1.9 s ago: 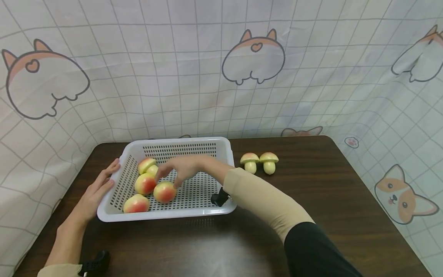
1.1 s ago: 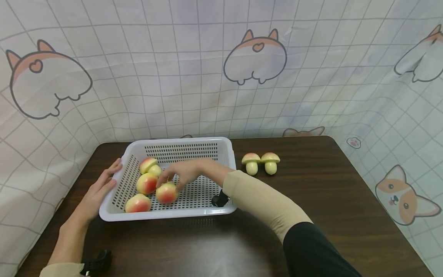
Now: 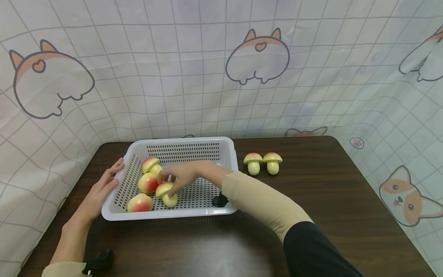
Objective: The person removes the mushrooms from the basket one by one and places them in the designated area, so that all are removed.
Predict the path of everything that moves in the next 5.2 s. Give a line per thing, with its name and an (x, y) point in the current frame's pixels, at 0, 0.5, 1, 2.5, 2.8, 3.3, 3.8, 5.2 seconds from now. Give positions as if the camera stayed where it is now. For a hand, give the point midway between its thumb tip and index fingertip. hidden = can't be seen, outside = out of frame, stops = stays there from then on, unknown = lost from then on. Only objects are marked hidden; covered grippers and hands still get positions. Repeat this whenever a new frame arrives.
red and yellow toy mushroom: (167, 194) (175, 193) (178, 189) (206, 171) (217, 169) (235, 164) (250, 163) (285, 161)
right hand: (167, 189) (170, 188) (174, 186) (198, 169) (209, 167) (228, 160) (243, 158) (279, 155)

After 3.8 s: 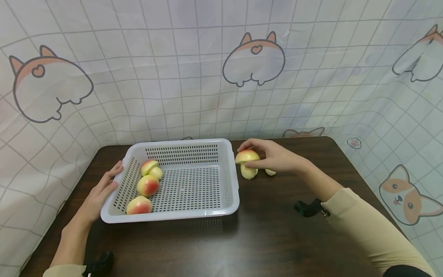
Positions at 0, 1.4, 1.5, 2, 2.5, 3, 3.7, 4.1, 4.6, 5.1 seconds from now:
red and yellow toy mushroom: (248, 163) (282, 161) (283, 162) (291, 163) (294, 164) (293, 165) (291, 164) stops
right hand: (241, 159) (276, 155) (277, 155) (286, 157) (289, 158) (286, 157) stops

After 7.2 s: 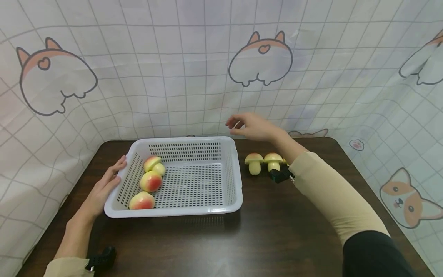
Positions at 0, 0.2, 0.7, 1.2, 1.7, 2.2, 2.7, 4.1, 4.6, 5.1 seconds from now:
red and yellow toy mushroom: (151, 182) (151, 182) (151, 182) (151, 182) (151, 182) (151, 182) (156, 187) (173, 199) (176, 191) (179, 185)
right hand: (227, 129) (217, 131) (193, 144) (176, 154) (165, 162) (158, 176) (159, 178) (170, 197) (172, 190) (175, 183)

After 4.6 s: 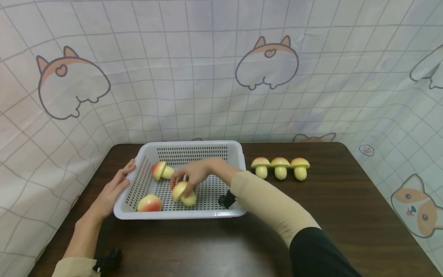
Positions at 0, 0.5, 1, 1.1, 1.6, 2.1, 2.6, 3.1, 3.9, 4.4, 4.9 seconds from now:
red and yellow toy mushroom: (183, 193) (187, 187) (193, 178) (194, 177) (205, 168) (223, 164) (237, 162) (255, 162) (267, 178) (269, 184) (270, 189)
right hand: (180, 191) (183, 185) (189, 176) (190, 174) (200, 165) (217, 160) (232, 158) (250, 158) (262, 172) (264, 176) (264, 182)

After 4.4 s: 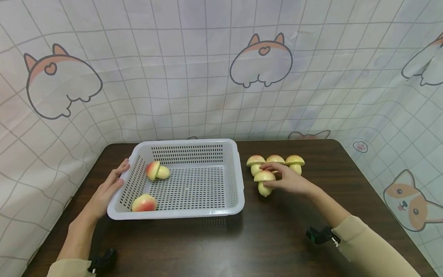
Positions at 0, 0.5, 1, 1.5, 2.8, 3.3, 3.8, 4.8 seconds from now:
right hand: (260, 174) (260, 180) (260, 178) (257, 178) (242, 153) (209, 153) (185, 157) (159, 166)

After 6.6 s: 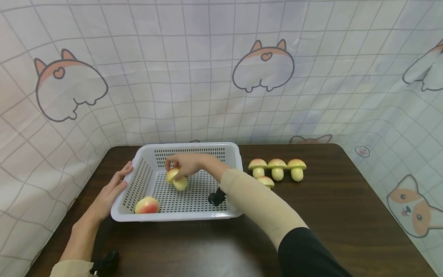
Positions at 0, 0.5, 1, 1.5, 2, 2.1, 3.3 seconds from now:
red and yellow toy mushroom: (176, 178) (181, 171) (203, 168) (239, 167) (272, 171) (276, 171) (287, 188)
right hand: (174, 175) (177, 168) (199, 163) (235, 162) (269, 165) (272, 166) (286, 180)

